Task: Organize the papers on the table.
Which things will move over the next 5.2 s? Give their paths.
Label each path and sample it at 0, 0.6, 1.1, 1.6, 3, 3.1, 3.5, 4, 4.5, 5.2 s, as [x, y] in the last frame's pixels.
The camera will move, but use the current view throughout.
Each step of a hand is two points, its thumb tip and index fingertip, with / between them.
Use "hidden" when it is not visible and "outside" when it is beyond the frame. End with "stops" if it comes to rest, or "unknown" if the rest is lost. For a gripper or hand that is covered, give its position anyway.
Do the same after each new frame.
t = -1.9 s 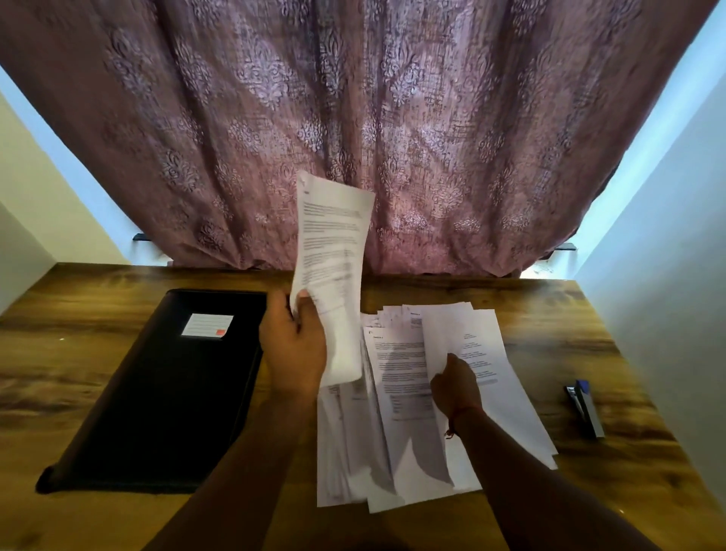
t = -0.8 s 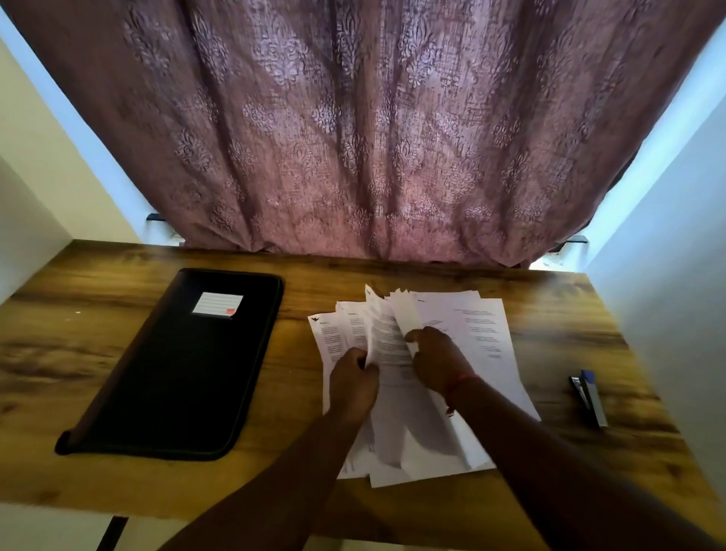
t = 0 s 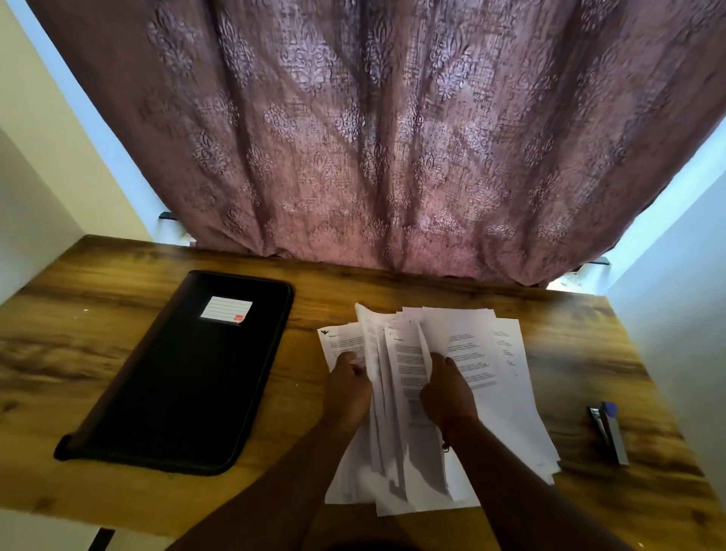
sheaf of printed papers: [467, 392] [466, 396] [470, 399] [472, 398] [478, 393] [480, 393] [480, 395] [483, 397] [493, 341] [475, 404]
pile of loose printed papers: [395, 415] [399, 412] [399, 412] [401, 413] [406, 409] [409, 409] [411, 408] [406, 482] stops
printed paper sheet: hidden hidden hidden hidden [381, 379] [393, 372] [390, 365] [384, 308] [408, 335] [406, 381]
left hand: [361, 361]/[360, 353] [378, 378]/[347, 349] [388, 366]/[355, 333] [385, 381]/[378, 371] [397, 366]/[402, 374] [403, 369]/[405, 378] [407, 369]/[408, 373] [381, 313]/[369, 307] [366, 315]/[358, 291] [402, 364]/[403, 362]
right hand: [422, 384]/[423, 363] [424, 382]/[425, 362] [423, 383]/[427, 360] [426, 383]/[426, 359] [435, 372]/[435, 354] [432, 372]/[433, 357] [436, 374]/[436, 356] [439, 376]/[438, 357] [468, 358]/[469, 346] [418, 384]/[429, 339]

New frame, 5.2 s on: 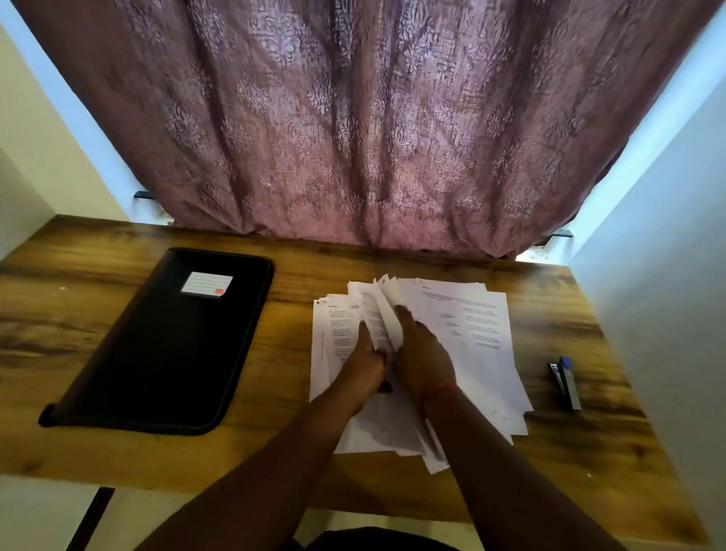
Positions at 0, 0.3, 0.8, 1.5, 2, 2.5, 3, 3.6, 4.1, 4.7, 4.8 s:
pile of loose printed papers: [369, 392] [369, 392] [364, 365] [368, 355] [374, 354] [375, 353] [377, 360] stops
left hand: [376, 325]/[378, 325] [357, 332]/[383, 341] [352, 350]/[347, 343] [356, 345]/[355, 331] [374, 346]/[340, 321] [362, 332]/[361, 319] [373, 345]/[339, 326] [352, 323]/[352, 311] [365, 342]/[337, 325] [355, 338]/[339, 324] [357, 337]/[343, 326]
right hand: [390, 342]/[401, 302] [372, 348]/[386, 322] [400, 357]/[402, 348] [398, 351]/[400, 338] [399, 348]/[404, 333] [393, 350]/[401, 335] [395, 351]/[402, 335] [397, 349]/[402, 334] stops

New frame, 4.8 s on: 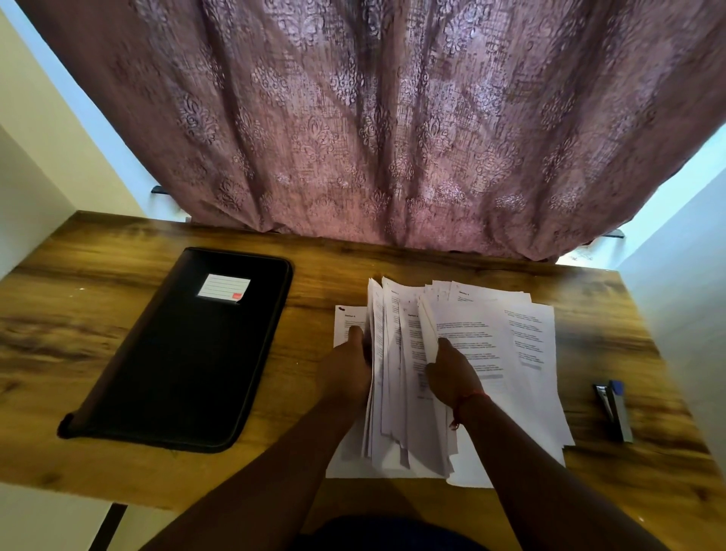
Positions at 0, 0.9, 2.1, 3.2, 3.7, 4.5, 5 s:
sheaf of printed papers: [485, 381] [493, 377] [455, 338] [483, 371] stops
pile of loose printed papers: [399, 384] [395, 433] [395, 433] [390, 390] [402, 376] [403, 382] [417, 377]
printed paper sheet: [371, 364] [392, 254] [423, 391] hidden hidden hidden hidden
printed paper sheet: hidden hidden hidden [345, 385] [345, 385] [362, 383] [376, 377]
left hand: [381, 353]/[366, 339] [371, 237]/[369, 254] [390, 365]/[393, 359] [354, 344]/[348, 335] [395, 357]/[378, 341] [386, 353]/[341, 322] [412, 363]/[371, 318]
right hand: [428, 364]/[430, 347] [440, 362]/[436, 350] [448, 336]/[446, 327] [432, 356]/[432, 343] [429, 357]/[433, 342] [432, 358]/[437, 339] [424, 351]/[429, 346]

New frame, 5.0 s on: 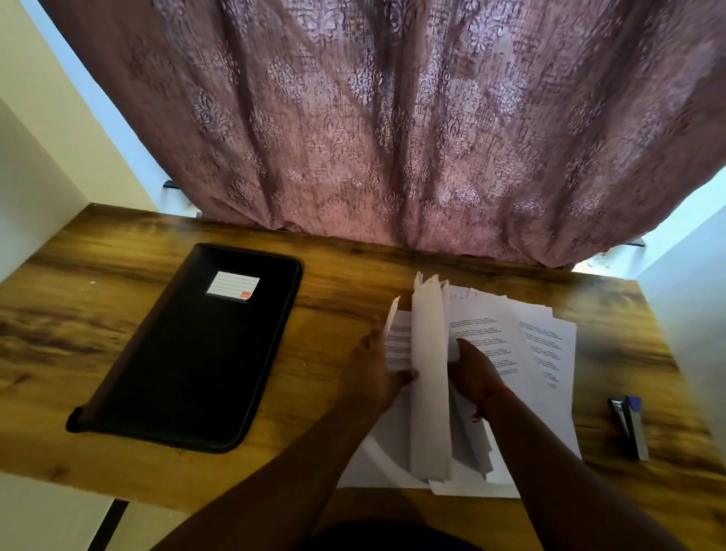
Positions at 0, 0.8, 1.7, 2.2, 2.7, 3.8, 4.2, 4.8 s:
sheaf of printed papers: [493, 384] [484, 379] [505, 398] [474, 344] [433, 377] [426, 297] stops
pile of loose printed papers: [429, 389] [437, 416] stops
printed paper sheet: [389, 392] [349, 279] [388, 309] [416, 414] hidden hidden hidden hidden
left hand: [422, 370]/[381, 322] [317, 253]/[320, 250] [330, 286]/[338, 279] [362, 346]/[370, 347] [374, 335]/[383, 343] [368, 237]/[359, 213] [379, 231]/[379, 229] [375, 228]/[364, 215]
right hand: [434, 358]/[440, 353] [453, 359]/[454, 342] [488, 346]/[489, 331] [471, 328]/[465, 322] [367, 380]/[367, 356] [471, 290]/[470, 273] [488, 250]/[499, 217] [470, 265]/[475, 255]

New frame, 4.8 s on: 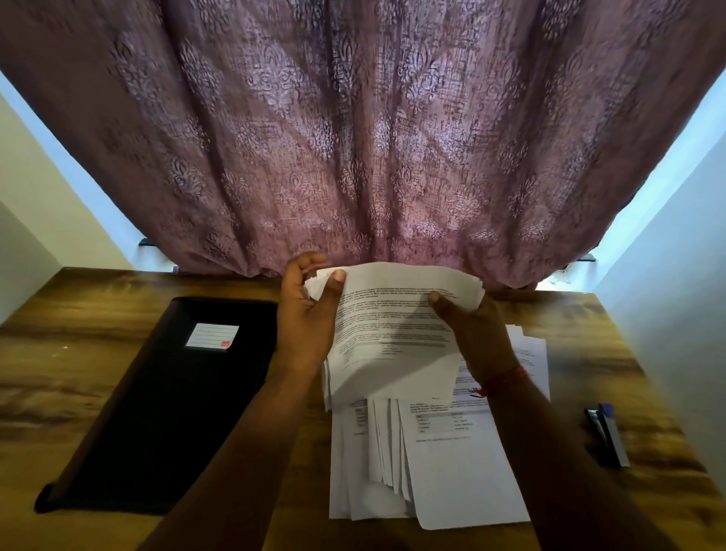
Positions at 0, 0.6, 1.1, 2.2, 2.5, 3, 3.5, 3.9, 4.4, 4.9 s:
sheaf of printed papers: [392, 333] [351, 333] [337, 344] [331, 362] [330, 348] [324, 340] [326, 336] [327, 340] [323, 325] [325, 328]
left hand: [340, 270]/[329, 259] [303, 294]/[308, 288] [295, 318]/[301, 311] [276, 294]/[272, 293] [271, 289]/[271, 282] [273, 297]/[279, 288] [276, 288]/[270, 272] [273, 285]/[283, 282] [275, 283]/[283, 280] [284, 301]/[294, 298]
right hand: [431, 295]/[435, 285] [388, 315]/[390, 309] [374, 338]/[374, 331] [376, 297]/[376, 290] [368, 302]/[368, 292] [361, 315]/[362, 308] [370, 298]/[374, 280] [368, 281]/[364, 275] [355, 294]/[358, 286] [358, 312]/[362, 305]

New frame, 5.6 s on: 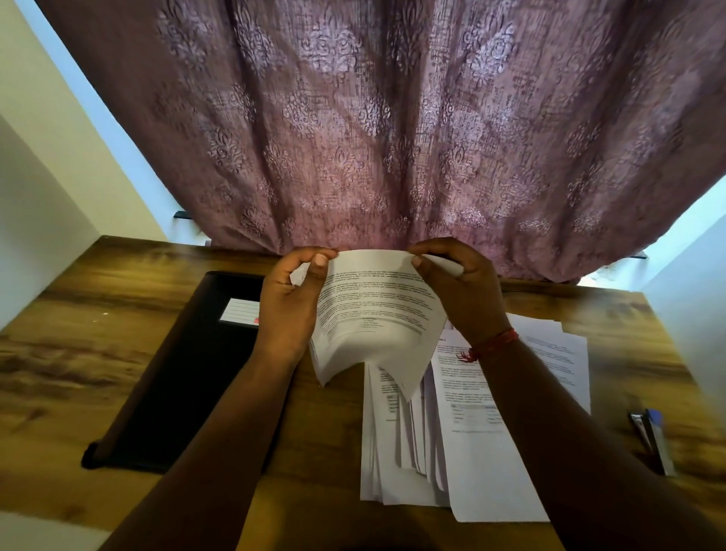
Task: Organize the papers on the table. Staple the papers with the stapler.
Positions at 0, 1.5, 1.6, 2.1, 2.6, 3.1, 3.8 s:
blue and silver stapler: [655, 441] [655, 441] [655, 441] [655, 441] [655, 441] [646, 424] [574, 291]
sheaf of printed papers: [375, 316] [376, 301] [381, 311] [417, 349] [487, 395] [516, 412] [455, 380]
left hand: [327, 253]/[338, 255] [336, 280]/[344, 279] [338, 273]/[346, 272] [384, 311]/[389, 302] [448, 343]/[446, 333] [478, 360]/[470, 348] [427, 331]/[428, 328]
right hand: [414, 258]/[413, 249] [417, 282]/[417, 272] [423, 271]/[420, 262] [454, 303]/[453, 293] [558, 340]/[541, 349] [635, 424]/[645, 420] [546, 274]/[540, 282]

